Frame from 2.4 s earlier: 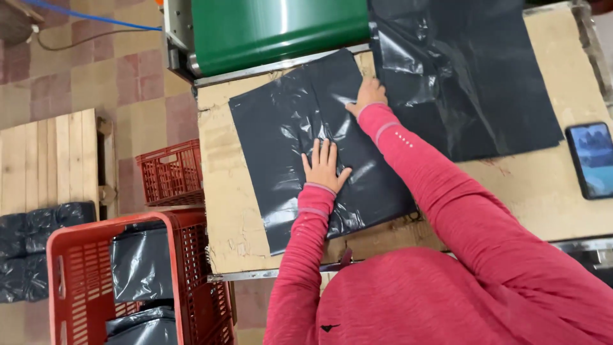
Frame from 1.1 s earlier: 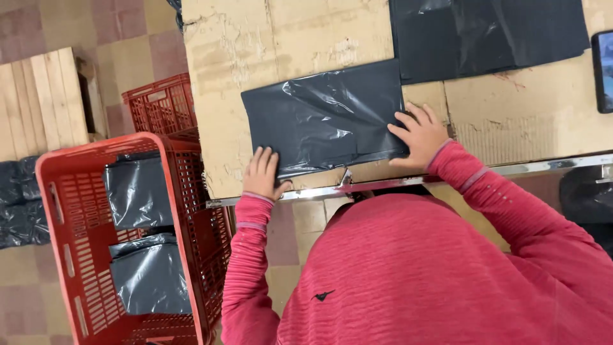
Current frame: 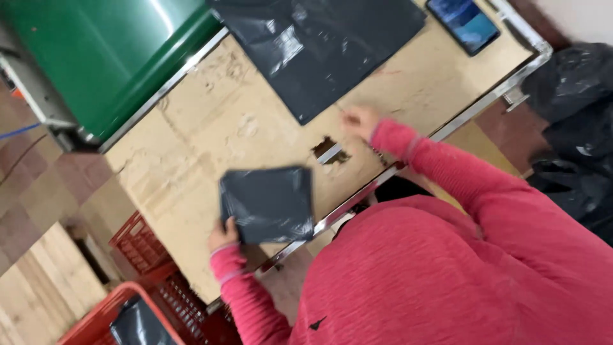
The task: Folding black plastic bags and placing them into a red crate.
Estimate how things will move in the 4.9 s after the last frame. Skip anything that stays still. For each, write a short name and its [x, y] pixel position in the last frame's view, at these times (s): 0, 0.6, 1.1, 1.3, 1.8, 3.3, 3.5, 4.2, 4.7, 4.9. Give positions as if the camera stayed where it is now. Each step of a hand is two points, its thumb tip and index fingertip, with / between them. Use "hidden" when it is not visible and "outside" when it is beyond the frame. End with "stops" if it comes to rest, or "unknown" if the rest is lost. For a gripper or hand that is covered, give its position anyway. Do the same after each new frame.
black plastic bag bundle: [268, 204] [247, 210] stops
black plastic bag bundle: [311, 43] outside outside outside outside [332, 32] [334, 48] [366, 53] [385, 69] [390, 69]
left hand: [234, 216]/[226, 219] [325, 101]/[302, 78] [295, 94]/[286, 86] [314, 174]/[313, 164] [180, 92]/[198, 73] [225, 89]/[245, 85] [243, 98]/[253, 103] [368, 116]/[365, 121] [342, 86]/[331, 93] [349, 78]/[331, 84]
right hand: [336, 129]/[337, 118] [357, 16]/outside outside [484, 19]/[466, 22] outside [396, 36]/[393, 28] [410, 42]/[402, 48] [373, 144]/[363, 130] [417, 89]/[408, 104] [423, 83]/[410, 101]

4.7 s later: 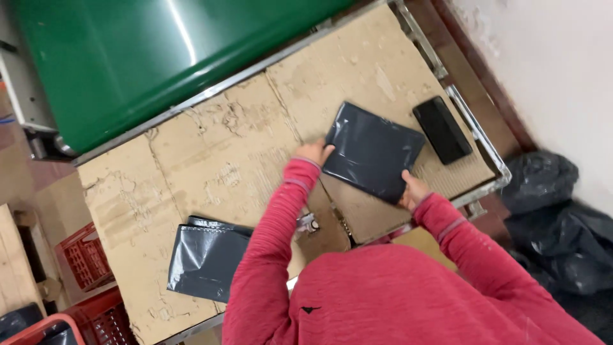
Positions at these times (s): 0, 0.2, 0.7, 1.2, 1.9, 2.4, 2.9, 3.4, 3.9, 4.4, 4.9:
black plastic bag bundle: [209, 261] [209, 261] [209, 261] [217, 256] [228, 249] outside outside hidden hidden hidden hidden
black plastic bag bundle: [374, 151] [379, 150] [386, 160] [244, 231] [241, 232] [90, 312] [51, 339] [90, 317] [97, 334] [94, 344] [94, 344]
left hand: [335, 146]/[323, 147] [342, 140]/[326, 139] [343, 206]/[329, 203] [195, 241]/[186, 249] [206, 225]/[193, 226] outside outside [35, 322]/[22, 335] [56, 328]/[55, 340] outside [218, 262]/[215, 257]
right hand: [401, 165]/[390, 174] [406, 162]/[392, 173] [382, 180]/[384, 170] [276, 227]/[272, 221] [265, 234]/[262, 210] [126, 291]/[108, 276] [51, 327]/[43, 316] [119, 343]/[88, 312] outside/[76, 333] [175, 295]/[175, 283] [327, 167]/[327, 158]

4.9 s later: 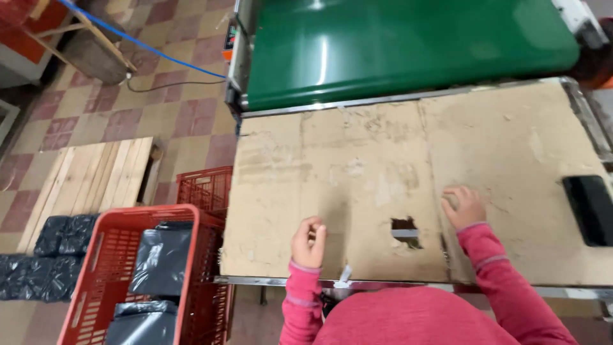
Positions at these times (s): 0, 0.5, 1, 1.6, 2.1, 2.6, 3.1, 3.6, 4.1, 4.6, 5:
left hand: [319, 229]/[319, 223] [332, 208]/[329, 209] [333, 209]/[328, 212] [338, 213]/[332, 221] [338, 214]/[333, 223] [339, 213]/[333, 222] [340, 217]/[335, 226] [347, 219]/[342, 227] [303, 278]/[312, 290] [291, 262]/[299, 275] [317, 200]/[322, 212]
right hand: [439, 201]/[442, 193] [443, 202]/[442, 191] [441, 201]/[441, 188] [445, 199]/[447, 191] [446, 200]/[447, 191] [445, 201]/[446, 192] [445, 199]/[446, 192] [449, 200]/[452, 192] [450, 196]/[449, 188] [449, 194]/[448, 186] [435, 156]/[436, 151]

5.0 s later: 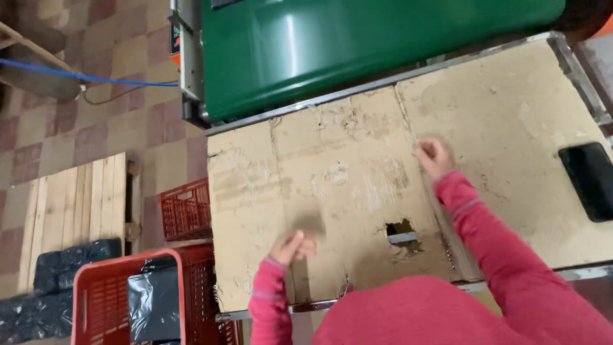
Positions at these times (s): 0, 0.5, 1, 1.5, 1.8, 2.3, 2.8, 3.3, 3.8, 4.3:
black plastic bag bundle: [226, 3] [226, 3] [273, 77] [294, 190] [292, 177] [287, 167] [282, 179] [306, 298] [292, 207] [307, 182]
black plastic bag bundle: hidden outside [433, 65] [449, 133] stops
left hand: [300, 228]/[309, 233] [268, 99]/[280, 106] [283, 135]/[275, 141] [263, 240]/[256, 239] [254, 199]/[240, 197] [251, 191]/[241, 188] [287, 251]/[273, 225] outside [192, 200]/[208, 182] [260, 202]/[249, 205]
right hand: [420, 151]/[421, 144] [414, 59]/[400, 70] [412, 137]/[383, 147] [371, 199]/[371, 198] [350, 202]/[358, 182] [349, 210]/[348, 184] [338, 203]/[331, 193] [433, 299]/[402, 302] [341, 145]/[362, 146] [330, 120]/[346, 109]

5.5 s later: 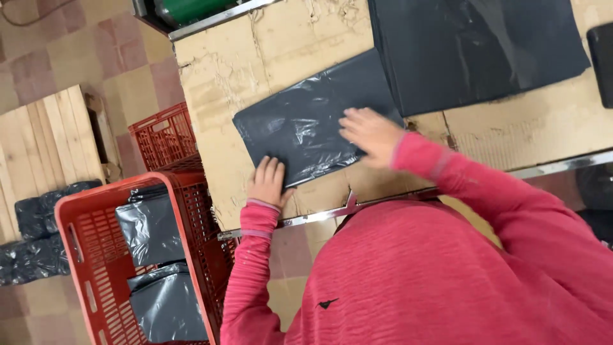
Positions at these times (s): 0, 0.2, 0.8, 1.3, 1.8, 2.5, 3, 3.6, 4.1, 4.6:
black plastic bag bundle: [316, 120] [327, 120] [309, 151] [314, 154] stops
black plastic bag bundle: [474, 48] [474, 48] [474, 48] outside outside outside outside outside outside outside
left hand: [292, 186]/[280, 162] [302, 189]/[300, 188] [273, 155]/[260, 151] [427, 112]/[415, 79] [420, 110]/[399, 79] [398, 111]/[406, 91] [384, 101]/[390, 99] [359, 57]/[350, 64] [455, 37]/[452, 15] [339, 31]/[360, 45]
right hand: [355, 161]/[344, 133] [324, 192]/[306, 160] [416, 117]/[409, 115] [502, 25]/outside [502, 21]/outside [608, 0]/outside outside outside outside [557, 9]/[556, 11]

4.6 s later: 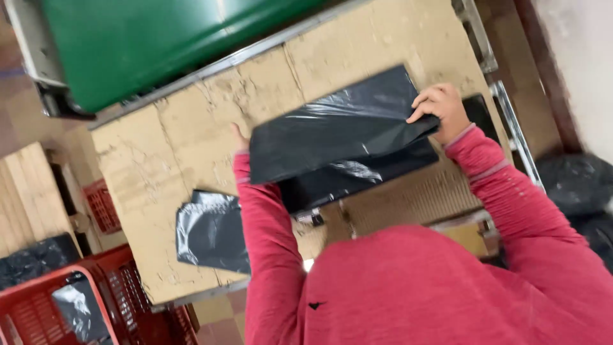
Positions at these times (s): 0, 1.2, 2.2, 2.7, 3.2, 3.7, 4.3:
black plastic bag bundle: [213, 232] [213, 232] [213, 232] [245, 264] [238, 293] [222, 262] [206, 276]
black plastic bag bundle: [343, 139] [395, 177] [314, 232] [357, 252] [225, 252] [219, 259] [212, 264]
left hand: [236, 124]/[262, 131] [339, 157]/[332, 162] [261, 250]/[252, 243] [203, 261]/[201, 260] [183, 263]/[202, 244] [207, 243]/[192, 241] [189, 256]/[182, 247]
right hand: [407, 123]/[409, 121] [425, 198]/[418, 196] [362, 215]/[357, 202] [374, 242]/[371, 232] [265, 255]/[266, 244] [258, 272]/[249, 256] [232, 237]/[214, 219]

